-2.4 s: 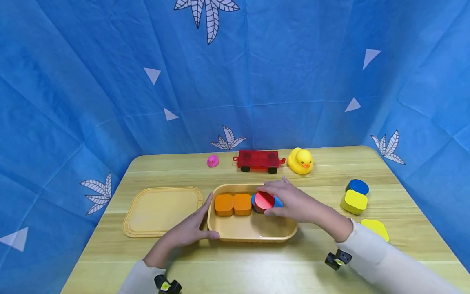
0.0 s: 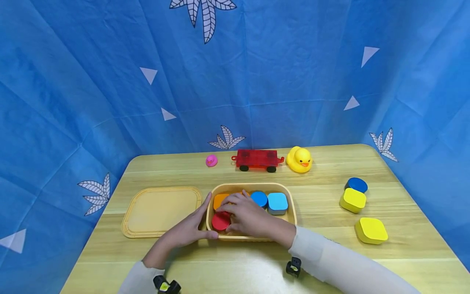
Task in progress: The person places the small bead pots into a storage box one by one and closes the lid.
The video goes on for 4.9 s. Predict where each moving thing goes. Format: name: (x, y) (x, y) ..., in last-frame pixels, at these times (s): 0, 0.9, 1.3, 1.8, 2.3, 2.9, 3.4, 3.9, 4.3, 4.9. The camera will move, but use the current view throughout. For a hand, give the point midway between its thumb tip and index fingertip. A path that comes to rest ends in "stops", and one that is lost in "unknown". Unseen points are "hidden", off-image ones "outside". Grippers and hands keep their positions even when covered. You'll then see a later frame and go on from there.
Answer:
yellow square bead pot: (352, 200) (352, 200) (352, 200) (352, 200) (352, 200) (352, 200) (353, 200) (353, 200) (352, 198) (341, 196)
right hand: (222, 221) (247, 210) (264, 206) (291, 200) (324, 195) (351, 195) (354, 199) (353, 198) (352, 196) (339, 194)

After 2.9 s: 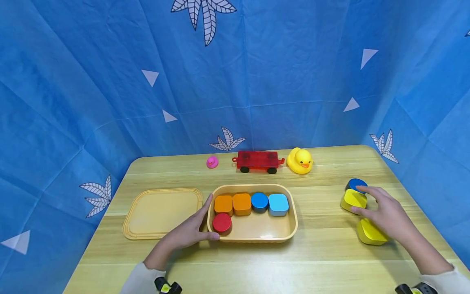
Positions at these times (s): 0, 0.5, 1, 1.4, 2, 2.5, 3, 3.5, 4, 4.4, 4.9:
yellow square bead pot: (354, 201) (354, 201) (353, 201) (353, 199) (341, 197) (323, 194) (289, 198) (260, 211) (245, 219) (242, 219) (241, 222)
right hand: (352, 196) (355, 199) (354, 199) (353, 197) (340, 195) (322, 193) (288, 196) (260, 210) (245, 217) (242, 217) (240, 220)

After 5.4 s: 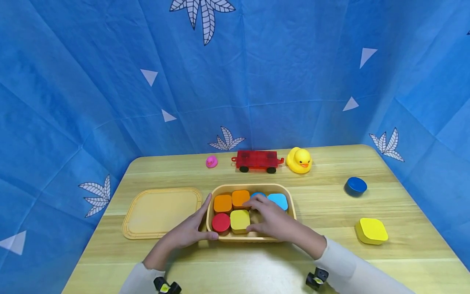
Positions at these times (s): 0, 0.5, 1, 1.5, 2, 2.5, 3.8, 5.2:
yellow square bead pot: (371, 231) (371, 231) (371, 231) (371, 231) (371, 231) (368, 231) (334, 215) (264, 217)
right hand: (246, 217) (262, 210) (290, 205) (331, 203) (357, 213) (363, 226) (330, 212) (261, 217)

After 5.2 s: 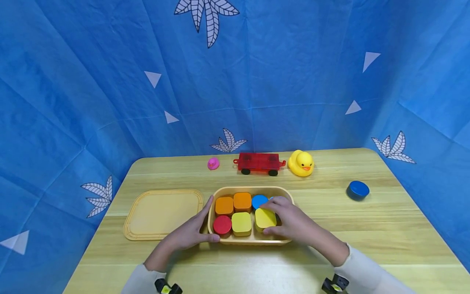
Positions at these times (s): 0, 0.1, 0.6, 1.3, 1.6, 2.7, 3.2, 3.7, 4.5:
right hand: (263, 219) (262, 220) (259, 222) (259, 220) (262, 217) (328, 193) (352, 188) stops

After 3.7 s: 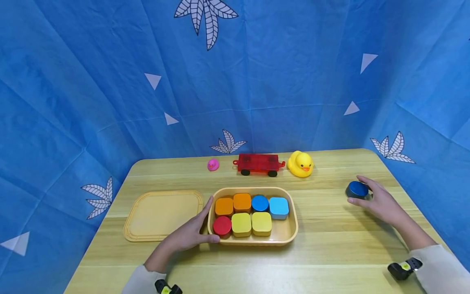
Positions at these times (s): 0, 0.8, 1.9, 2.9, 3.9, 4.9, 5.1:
blue round bead pot: (357, 190) (354, 191) (313, 200) (285, 217) (283, 223) (281, 229) (281, 229)
right hand: (352, 186) (350, 187) (309, 197) (282, 216) (278, 221) stops

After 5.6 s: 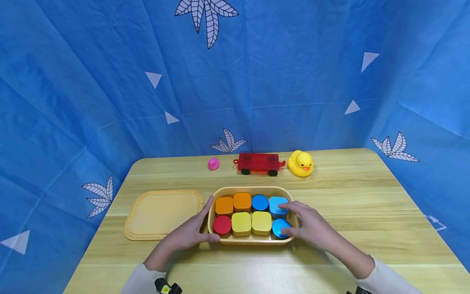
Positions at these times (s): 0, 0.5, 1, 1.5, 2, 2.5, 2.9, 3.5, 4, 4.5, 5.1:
beige storage box lid: (164, 215) (164, 215) (164, 215) (164, 215) (164, 215) (164, 215) (164, 214) (160, 213) (162, 204) (184, 196) (223, 191)
left hand: (219, 214) (218, 214) (201, 214) (157, 215) (135, 222) (134, 222) (135, 223) (130, 222) (129, 211) (150, 202) (185, 198)
right hand: (280, 217) (268, 209) (231, 217) (194, 227) (182, 229) (188, 223) (188, 223) (184, 226) (188, 220) (218, 208) (262, 202)

